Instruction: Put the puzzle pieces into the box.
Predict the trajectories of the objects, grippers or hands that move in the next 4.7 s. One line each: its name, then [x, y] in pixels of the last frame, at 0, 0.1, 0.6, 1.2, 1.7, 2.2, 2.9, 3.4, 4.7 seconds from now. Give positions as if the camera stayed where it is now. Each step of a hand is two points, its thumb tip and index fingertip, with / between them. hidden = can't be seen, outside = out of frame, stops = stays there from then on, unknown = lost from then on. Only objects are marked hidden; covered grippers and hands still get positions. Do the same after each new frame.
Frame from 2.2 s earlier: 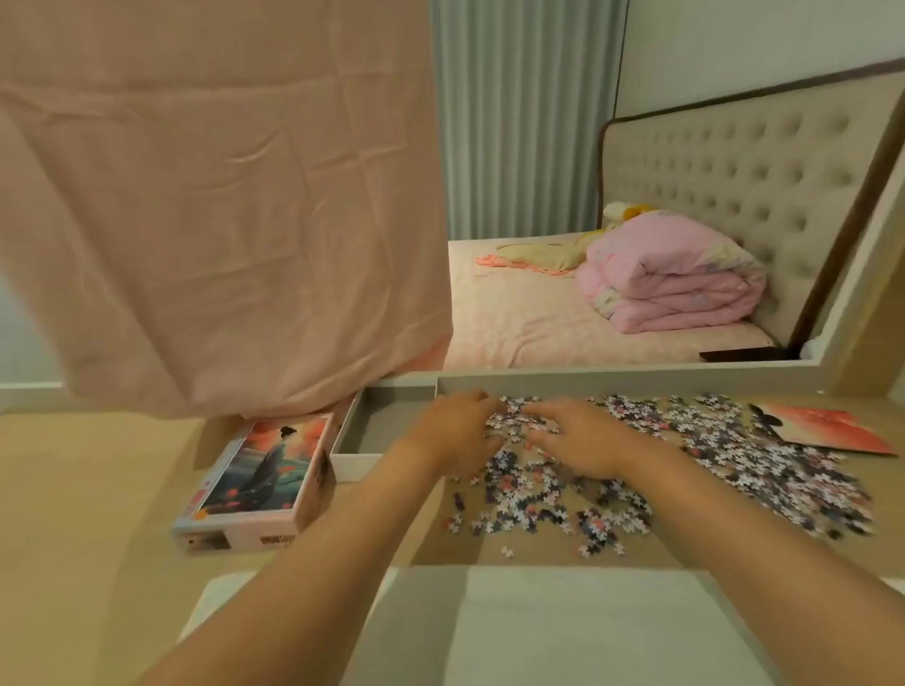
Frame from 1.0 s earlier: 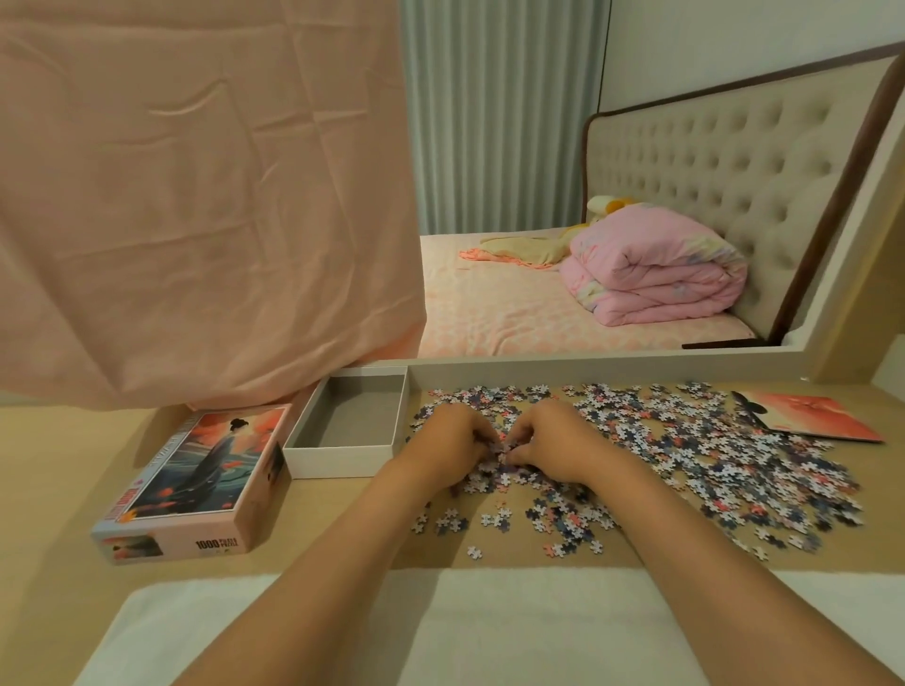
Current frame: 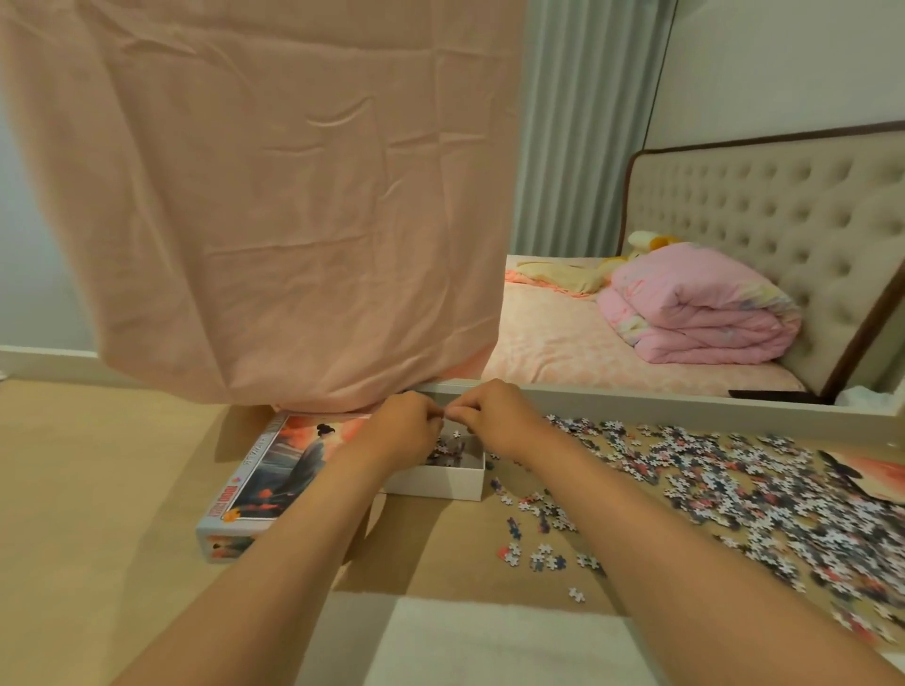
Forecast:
folded puzzle picture sheet: [870, 477] [870, 477] [870, 477] [837, 483] [778, 467] [690, 414] [464, 392] [449, 439] [430, 448]
loose jigsaw puzzle pieces: [448, 447] [448, 447] [448, 447] [448, 447] [448, 447] [448, 447] [448, 447] [448, 447] [598, 486]
left hand: [436, 418]/[449, 421] [440, 416]/[454, 417] [676, 430]/[672, 410] [852, 501]/[844, 460] [801, 487]/[805, 464] [676, 398]/[688, 397] [436, 413]/[435, 401] [448, 439]/[458, 437] [521, 440]/[518, 384]
right hand: [447, 411]/[447, 430] [452, 403]/[474, 433] [711, 459]/[704, 426] [836, 498]/[830, 462] [817, 467]/[801, 473] [744, 426]/[725, 408] [498, 393]/[495, 390] [454, 420]/[459, 399] [522, 474]/[514, 449]

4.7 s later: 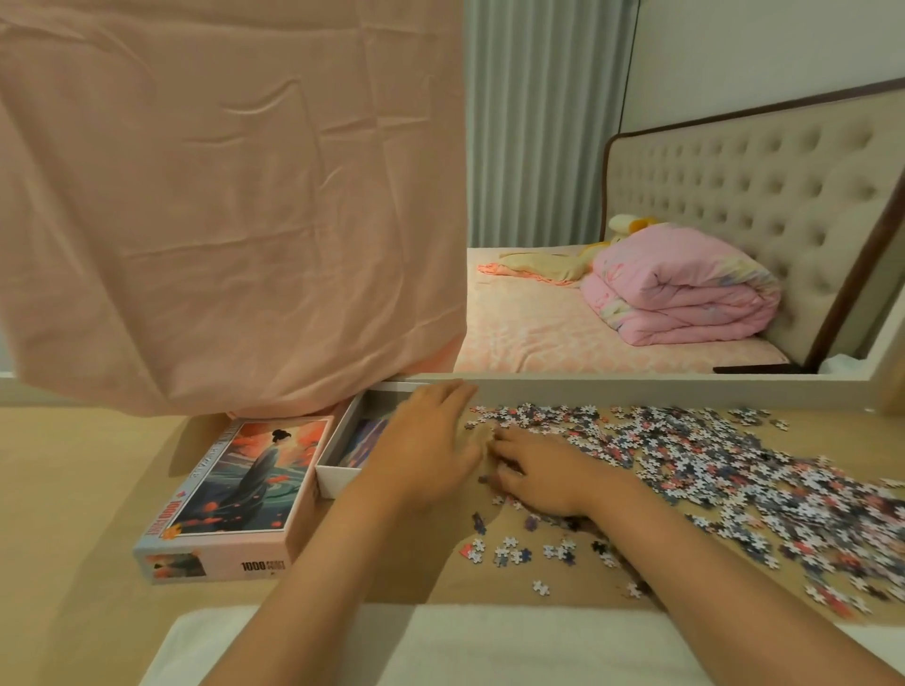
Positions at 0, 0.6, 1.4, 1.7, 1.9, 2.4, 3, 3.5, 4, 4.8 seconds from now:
open white box tray: [361, 443] [361, 443] [361, 443] [361, 443] [361, 443] [385, 437] [399, 439] stops
folded puzzle picture sheet: [363, 443] [363, 443] [363, 443] [363, 443] [363, 443] [374, 436] [385, 430] [398, 453] [398, 453] [395, 446]
loose jigsaw puzzle pieces: [566, 474] [546, 451] [478, 413] [399, 422] [674, 471] [674, 471] [548, 501] [575, 487] [564, 508] [574, 455]
left hand: [481, 432]/[476, 373] [540, 462]/[541, 433] [476, 411]/[478, 403] [399, 418]/[401, 406] [402, 411]/[406, 396] [445, 453]/[451, 416] [457, 453]/[480, 418] [479, 455]/[503, 434] [563, 551]/[540, 480] [472, 445]/[478, 398]
right hand: [488, 467]/[482, 441] [533, 466]/[530, 419] [484, 408]/[478, 405] [404, 415]/[395, 404] [430, 394]/[407, 383] [454, 435]/[465, 398] [510, 450]/[524, 461] [493, 506]/[497, 453] [549, 519]/[549, 458] [499, 428]/[497, 420]

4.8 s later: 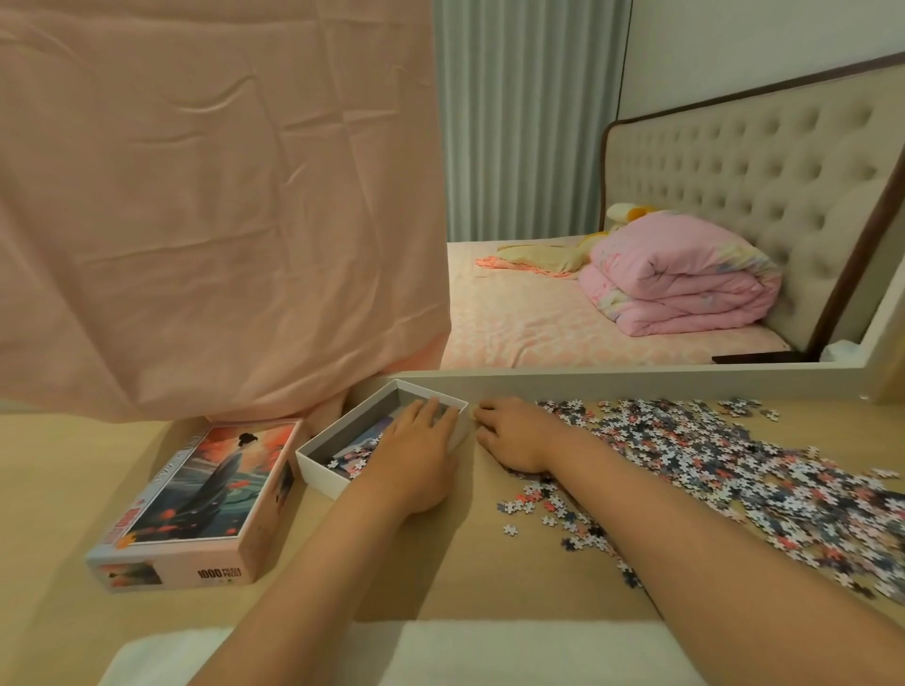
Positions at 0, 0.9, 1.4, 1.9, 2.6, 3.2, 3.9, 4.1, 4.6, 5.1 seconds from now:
open white box tray: [376, 438] [407, 462] stops
folded puzzle picture sheet: [363, 448] [403, 471] stops
loose jigsaw puzzle pieces: [552, 453] [563, 482] [549, 481] [436, 428] [573, 493] [560, 492] [717, 491] [717, 491] [573, 494] [576, 492]
left hand: [448, 445]/[455, 396] [553, 495]/[546, 453] [537, 472]/[546, 471] [431, 409]/[446, 413] [555, 506]/[565, 470] [552, 494]/[559, 481] [431, 426]/[436, 413] [463, 416]/[469, 406] [570, 516]/[571, 462] [566, 499]/[563, 462]
right hand: [478, 426]/[478, 418] [550, 490]/[539, 446] [553, 482]/[548, 471] [449, 411]/[437, 405] [557, 523]/[554, 457] [570, 490]/[554, 485] [456, 411]/[440, 403] [507, 416]/[492, 405] [557, 497]/[540, 465] [567, 499]/[559, 459]

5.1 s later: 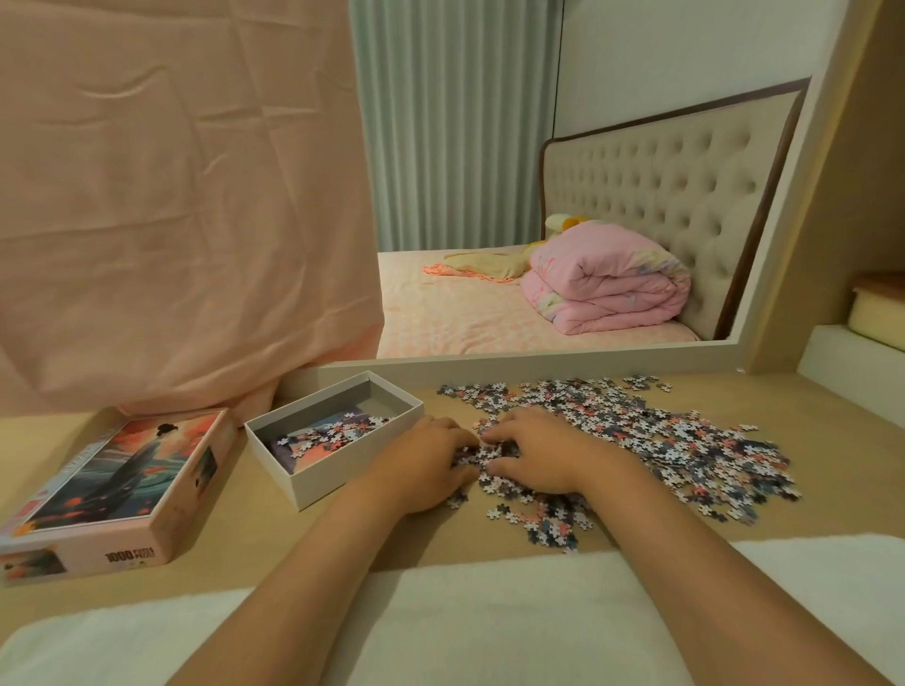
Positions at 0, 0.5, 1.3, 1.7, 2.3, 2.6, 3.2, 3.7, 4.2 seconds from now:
loose jigsaw puzzle pieces: [488, 454] [478, 450] [344, 390] [587, 441] [485, 450] [487, 451] [479, 446] [406, 381] [601, 435]
left hand: [481, 463]/[481, 432] [469, 453]/[476, 444] [334, 397]/[349, 377] [434, 423]/[446, 399] [479, 471]/[476, 414] [490, 478]/[473, 421] [478, 453]/[486, 426] [388, 385]/[394, 375] [342, 395]/[350, 379]
right hand: [481, 462]/[479, 431] [495, 453]/[478, 436] [376, 398]/[349, 388] [443, 467]/[446, 407] [482, 463]/[483, 410] [487, 469]/[486, 414] [491, 447]/[477, 443] [423, 381]/[412, 378] [383, 381]/[366, 378]

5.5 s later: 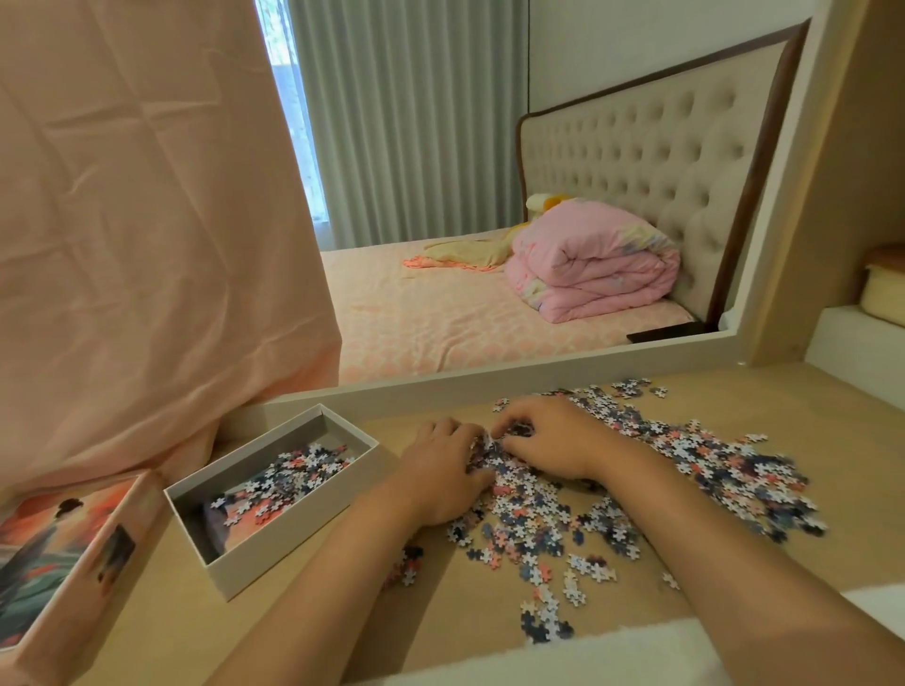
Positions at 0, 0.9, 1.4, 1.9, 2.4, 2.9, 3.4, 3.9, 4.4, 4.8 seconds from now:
loose jigsaw puzzle pieces: [498, 460] [489, 517] [491, 518] [498, 518] [450, 506] [439, 492] [308, 438] [587, 486] [428, 504] [463, 504]
left hand: [497, 463]/[485, 423] [471, 539]/[466, 469] [479, 576]/[469, 492] [458, 527]/[472, 548] [452, 535]/[444, 457] [439, 499]/[445, 490] [298, 452]/[302, 443] [293, 459]/[304, 448] [405, 499]/[417, 457] [453, 531]/[461, 460]
right hand: [499, 438]/[486, 429] [483, 560]/[490, 457] [495, 562]/[495, 450] [526, 614]/[508, 474] [458, 512]/[456, 455] [447, 494]/[445, 489] [331, 424]/[330, 422] [351, 418]/[340, 413] [425, 519]/[421, 472] [453, 531]/[447, 460]

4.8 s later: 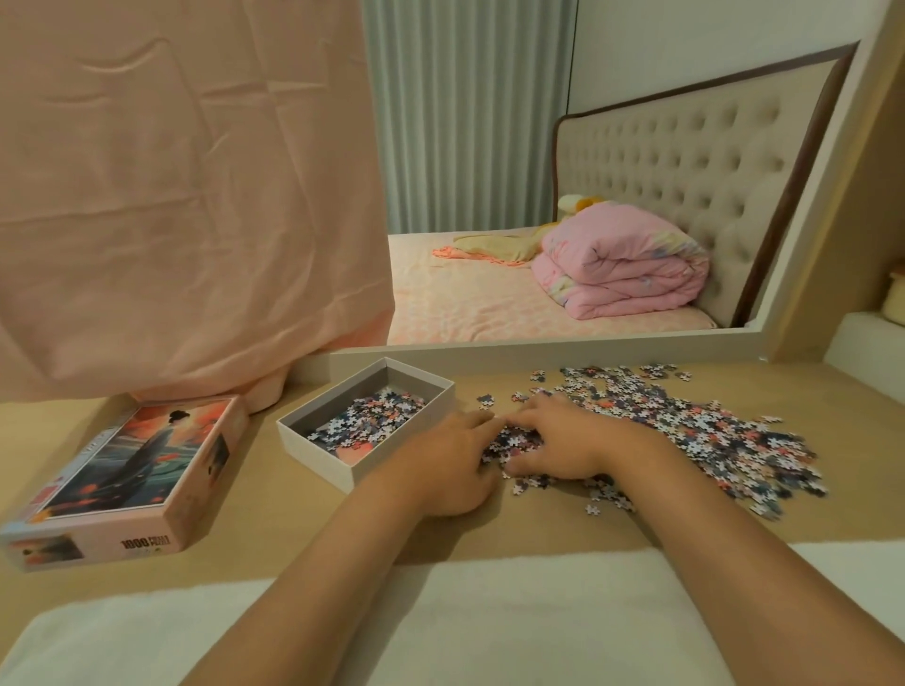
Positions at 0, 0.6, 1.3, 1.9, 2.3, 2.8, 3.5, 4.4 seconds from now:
open white box tray: [366, 421] [366, 421] [366, 421] [343, 405] [352, 405] [388, 401] [397, 393] [397, 393]
folded puzzle picture sheet: [361, 434] [361, 434] [361, 434] [353, 420] [349, 412] [345, 404] [388, 393] [388, 393]
loose jigsaw puzzle pieces: [511, 444] [504, 436] [389, 398] [631, 431] [483, 471] [526, 459] [561, 453] [558, 444]
left hand: [503, 463]/[510, 409] [491, 436]/[503, 426] [369, 396]/[387, 373] [368, 432]/[409, 400] [389, 422]/[423, 394] [387, 433]/[430, 409] [521, 388]/[549, 359] [550, 421]/[555, 390]
right hand: [500, 466]/[493, 412] [507, 446]/[493, 426] [398, 396]/[380, 372] [445, 430]/[443, 403] [424, 454]/[418, 447] [476, 444]/[467, 427] [539, 421]/[531, 424] [557, 412]/[544, 394]

